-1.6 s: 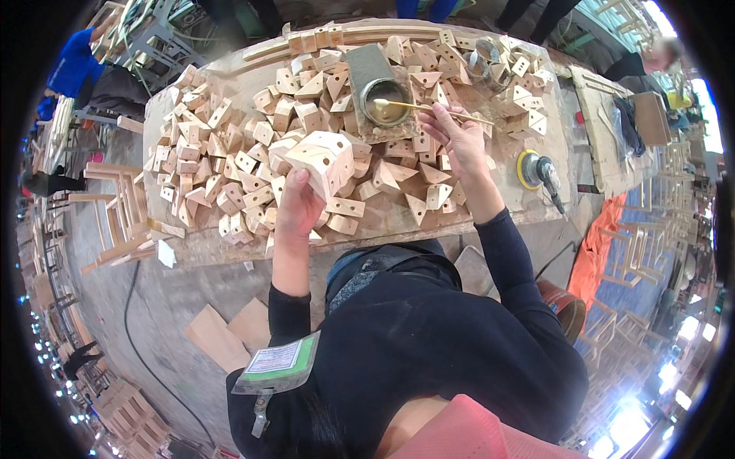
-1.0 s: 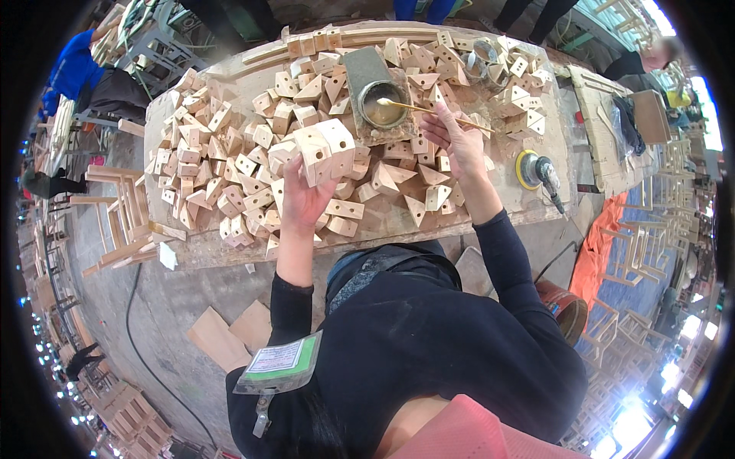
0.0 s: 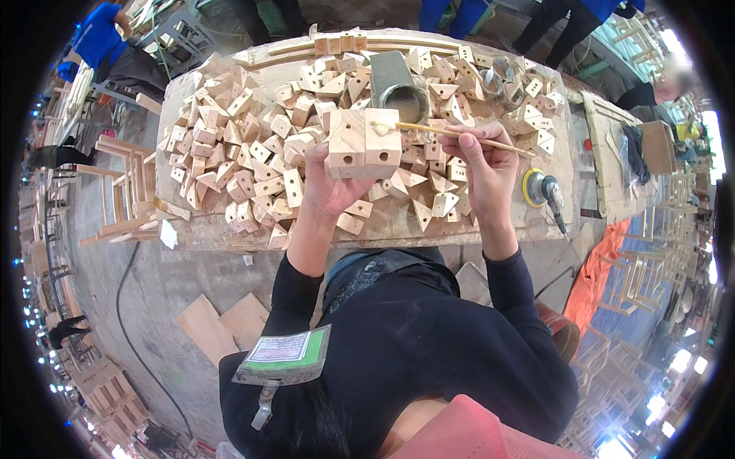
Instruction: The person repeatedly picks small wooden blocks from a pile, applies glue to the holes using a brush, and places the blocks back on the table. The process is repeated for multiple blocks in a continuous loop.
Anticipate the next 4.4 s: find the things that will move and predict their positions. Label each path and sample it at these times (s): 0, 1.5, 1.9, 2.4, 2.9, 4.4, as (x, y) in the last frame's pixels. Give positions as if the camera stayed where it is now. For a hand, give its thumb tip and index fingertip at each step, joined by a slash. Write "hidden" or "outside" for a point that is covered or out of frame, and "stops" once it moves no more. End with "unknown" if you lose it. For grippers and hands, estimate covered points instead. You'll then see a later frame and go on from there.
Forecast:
wooden glue brush: (452, 134) (459, 142) (453, 151) (430, 183) (440, 173) (461, 139)
pair of drilled wooden blocks: (364, 142) (370, 143) (364, 140) (349, 127) (340, 129) (285, 49)
left hand: (315, 139)/(371, 117) (345, 157)/(362, 119) (386, 176)/(343, 107) (379, 160)/(317, 102) (368, 163)/(294, 110) (303, 47)/(274, 47)
right hand: (466, 135)/(470, 135) (482, 139)/(481, 143) (469, 154)/(478, 152) (432, 199)/(444, 198) (454, 183)/(466, 185) (461, 139)/(468, 142)

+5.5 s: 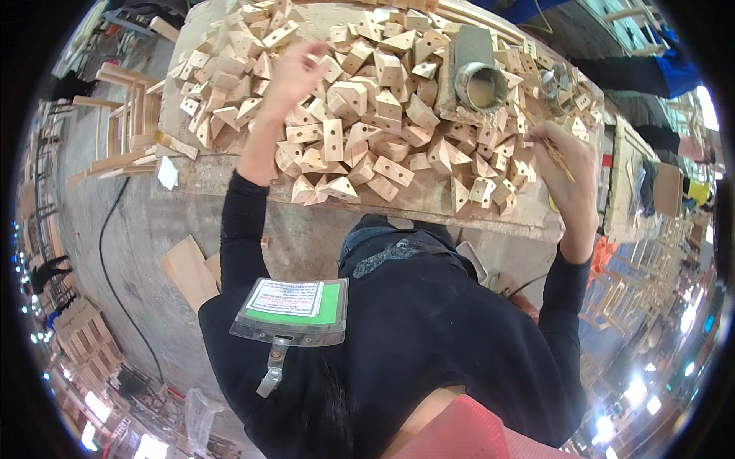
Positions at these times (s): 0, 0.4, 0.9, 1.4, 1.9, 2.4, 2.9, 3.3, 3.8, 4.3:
wooden glue brush: (547, 147) (487, 105) (417, 102) (434, 117) (429, 123) (449, 137) (477, 130) (481, 144) (535, 122) (524, 114)
triangular drilled wooden block: hidden hidden (378, 97) (385, 109) (370, 108) (403, 117) (440, 109) (442, 116) (397, 107) (395, 115)
triangular drilled wooden block: hidden hidden hidden (226, 115) (249, 117) (366, 122) (417, 123) (424, 141) (376, 117) (377, 123)
left hand: (334, 63)/(327, 49) (370, 96)/(347, 77) (327, 114)/(307, 80) (238, 104)/(230, 117) (226, 133)/(246, 107) (364, 141)/(361, 103) (412, 147)/(418, 119) (419, 162)/(428, 125) (363, 117)/(379, 90) (365, 122)/(377, 97)
right hand: (543, 141)/(537, 134) (474, 119)/(460, 104) (386, 109)/(385, 86) (405, 107)/(389, 95) (394, 110)/(368, 102) (415, 131)/(411, 104) (444, 139)/(450, 104) (458, 156)/(458, 111) (549, 134)/(541, 121) (515, 109)/(514, 111)

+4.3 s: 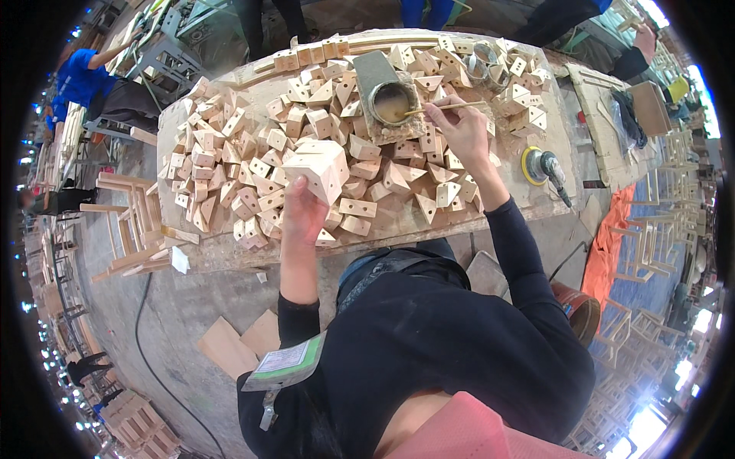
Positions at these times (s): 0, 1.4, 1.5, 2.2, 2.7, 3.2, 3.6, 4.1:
wooden glue brush: (442, 108) (426, 132) (426, 132) (427, 139) (422, 139) (432, 135) (416, 168) (407, 184)
triangular drilled wooden block: (325, 161) (361, 152) (361, 152) (347, 152) (353, 153) (338, 157) (325, 158) (326, 154)
triangular drilled wooden block: (312, 173) (328, 162) (328, 162) (314, 165) (316, 167) (314, 133) (294, 142) (291, 147)
left hand: (298, 176)/(310, 151) (294, 167)/(348, 136) (293, 167)/(348, 136) (264, 161)/(345, 123) (280, 157)/(346, 127) (349, 170)/(308, 128) (355, 165)/(273, 137) (352, 166)/(262, 141)
right hand: (430, 108)/(433, 110) (444, 123)/(441, 126) (443, 122)/(441, 125) (445, 134)/(453, 133) (439, 136)/(447, 131) (460, 135)/(467, 139) (427, 179)/(443, 173) (428, 186)/(441, 181)

